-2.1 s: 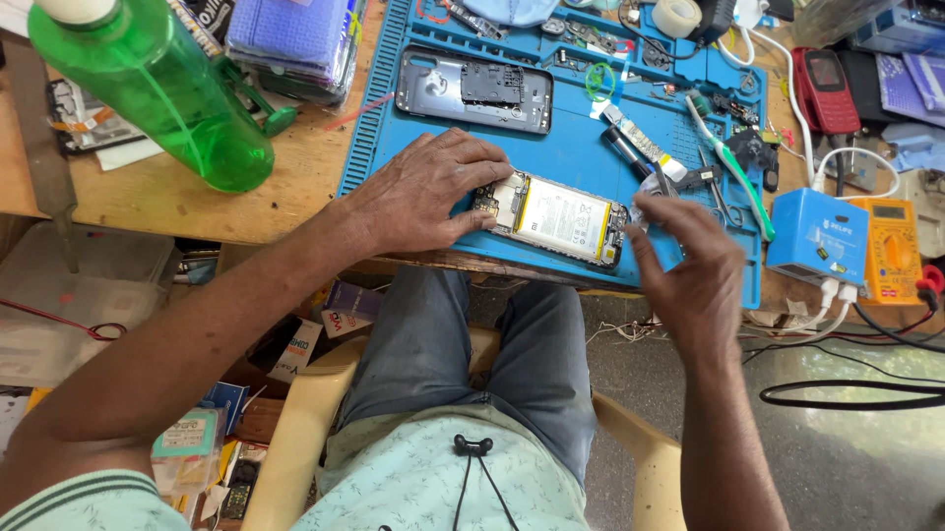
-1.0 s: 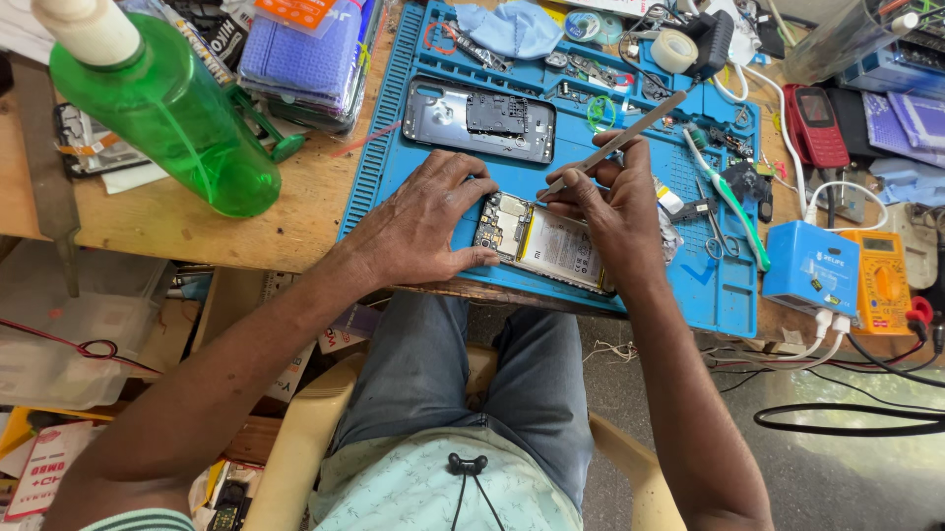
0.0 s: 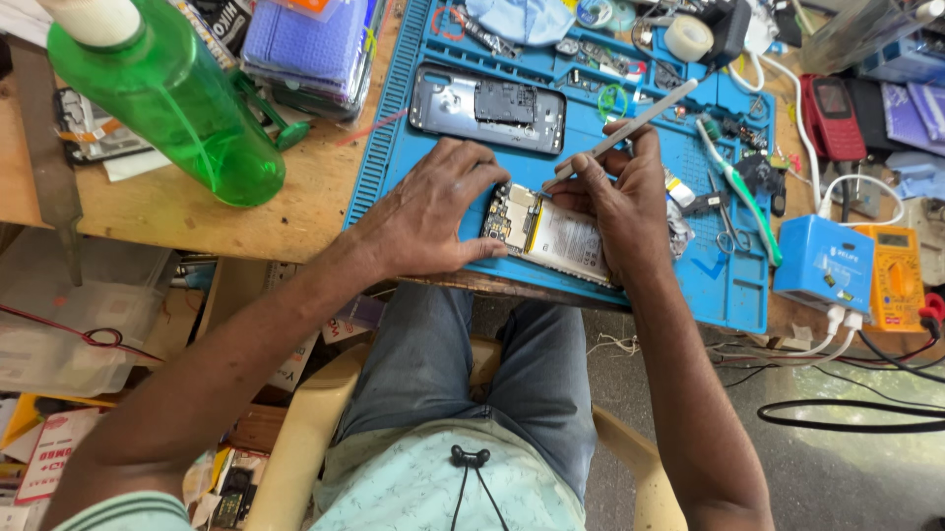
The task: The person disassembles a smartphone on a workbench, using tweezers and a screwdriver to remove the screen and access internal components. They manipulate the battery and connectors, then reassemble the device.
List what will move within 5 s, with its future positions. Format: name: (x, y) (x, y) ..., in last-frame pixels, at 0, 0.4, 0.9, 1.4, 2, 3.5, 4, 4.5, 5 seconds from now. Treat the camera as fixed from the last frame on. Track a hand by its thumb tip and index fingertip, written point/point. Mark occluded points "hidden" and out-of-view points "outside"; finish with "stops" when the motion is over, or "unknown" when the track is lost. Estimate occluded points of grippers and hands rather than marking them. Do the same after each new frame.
long metal tweezers: (623, 133) (627, 138) (752, 178) (751, 203) (751, 229) stops
black and silver precision screwdriver: (642, 179) (642, 179) (642, 179) (642, 179) (642, 179) (600, 23) (542, 45) (623, 94) (587, 194)
left hand: (503, 255)/(502, 175) (499, 238)/(498, 184) (501, 243)/(510, 220) (495, 283)/(515, 226) (500, 324)/(519, 232) (497, 314)/(517, 232) (495, 309)/(516, 231) (493, 306)/(499, 214) (511, 306)/(501, 227)
right hand: (581, 155)/(608, 131) (583, 161)/(612, 134) (697, 187)/(735, 169) (731, 265)/(743, 236) (766, 216)/(769, 201) (575, 54)/outside (529, 77)/outside (593, 119)/(683, 40) (568, 202)/(645, 144)

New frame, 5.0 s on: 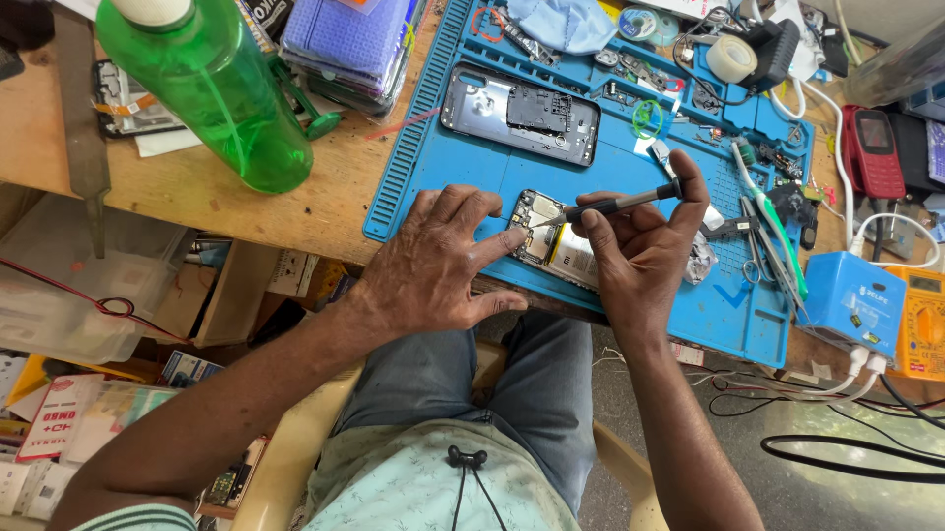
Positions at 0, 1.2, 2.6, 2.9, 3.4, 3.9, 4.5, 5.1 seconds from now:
opened smartphone body with battery: (573, 248) (573, 248) (573, 248) (573, 248) (573, 248) (562, 240) (595, 210) (591, 190)
black and silver precision screwdriver: (608, 207) (605, 208) (575, 201) (564, 199) (564, 194) (571, 189) (661, 240) (743, 288)
left hand: (518, 315)/(515, 233) (515, 310)/(513, 233) (514, 307)/(515, 231) (512, 306)/(515, 232) (514, 304)/(513, 231) (505, 260)/(529, 169) (546, 171)/(539, 166) (546, 133)/(550, 166)
right hand: (587, 212)/(673, 159) (585, 217)/(670, 169) (549, 209)/(583, 147) (547, 209)/(574, 139) (539, 209)/(570, 140) (548, 209)/(591, 135) (708, 248)/(719, 212) (533, 249)/(543, 184)

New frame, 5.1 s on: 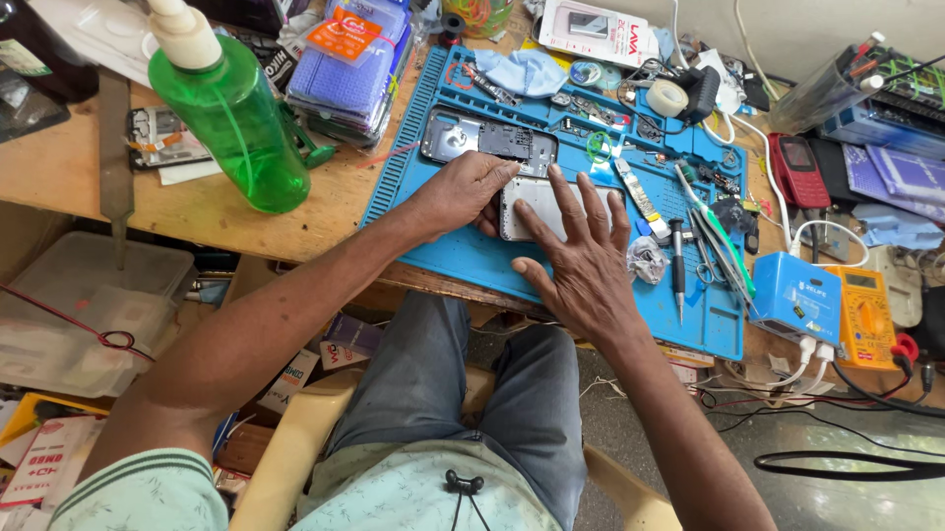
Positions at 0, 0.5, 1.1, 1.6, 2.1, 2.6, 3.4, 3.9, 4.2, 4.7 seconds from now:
opened smartphone body with battery: (561, 212) (561, 219) (581, 236) (548, 317) (531, 308) (516, 309) (488, 292) (501, 317) (521, 301) (505, 282)
left hand: (517, 164)/(524, 194) (518, 169)/(519, 196) (515, 180)/(533, 177) (507, 224)/(525, 246) (502, 261)/(533, 248) (473, 248)/(523, 221) (438, 233)/(490, 201) (461, 262)/(520, 240) (504, 268)/(520, 249) (433, 245)/(525, 226)
right hand: (512, 261)/(517, 206) (522, 265)/(540, 188) (620, 259)/(611, 254) (569, 349)/(561, 321) (559, 345)/(542, 322) (546, 343)/(526, 321) (418, 423)/(468, 297) (528, 344)/(539, 303) (542, 350)/(558, 317) (562, 324)/(580, 276)

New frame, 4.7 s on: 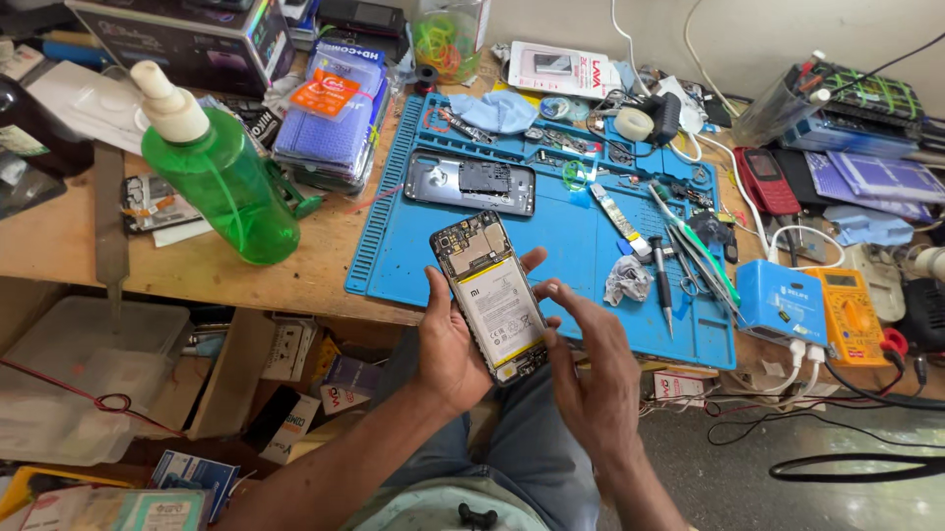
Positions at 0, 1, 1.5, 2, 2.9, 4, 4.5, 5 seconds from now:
opened smartphone body with battery: (492, 296) (510, 306) (508, 312) (496, 304) (490, 281) (482, 276) stops
long metal tweezers: (703, 270) (703, 270) (703, 270) (698, 264) (692, 255) (621, 298) (585, 320) (569, 332)
left hand: (422, 268)/(507, 244) (462, 275)/(525, 271) (453, 269)/(533, 264) (506, 301)/(520, 271) (499, 243)/(495, 240) (499, 315)/(521, 293) stops
right hand: (551, 333)/(561, 285) (532, 280)/(523, 237) (577, 273)/(585, 227) (693, 282)/(695, 264) (694, 269)/(698, 249) (576, 298)/(587, 287) (552, 314)/(554, 300) (542, 319)/(545, 310)

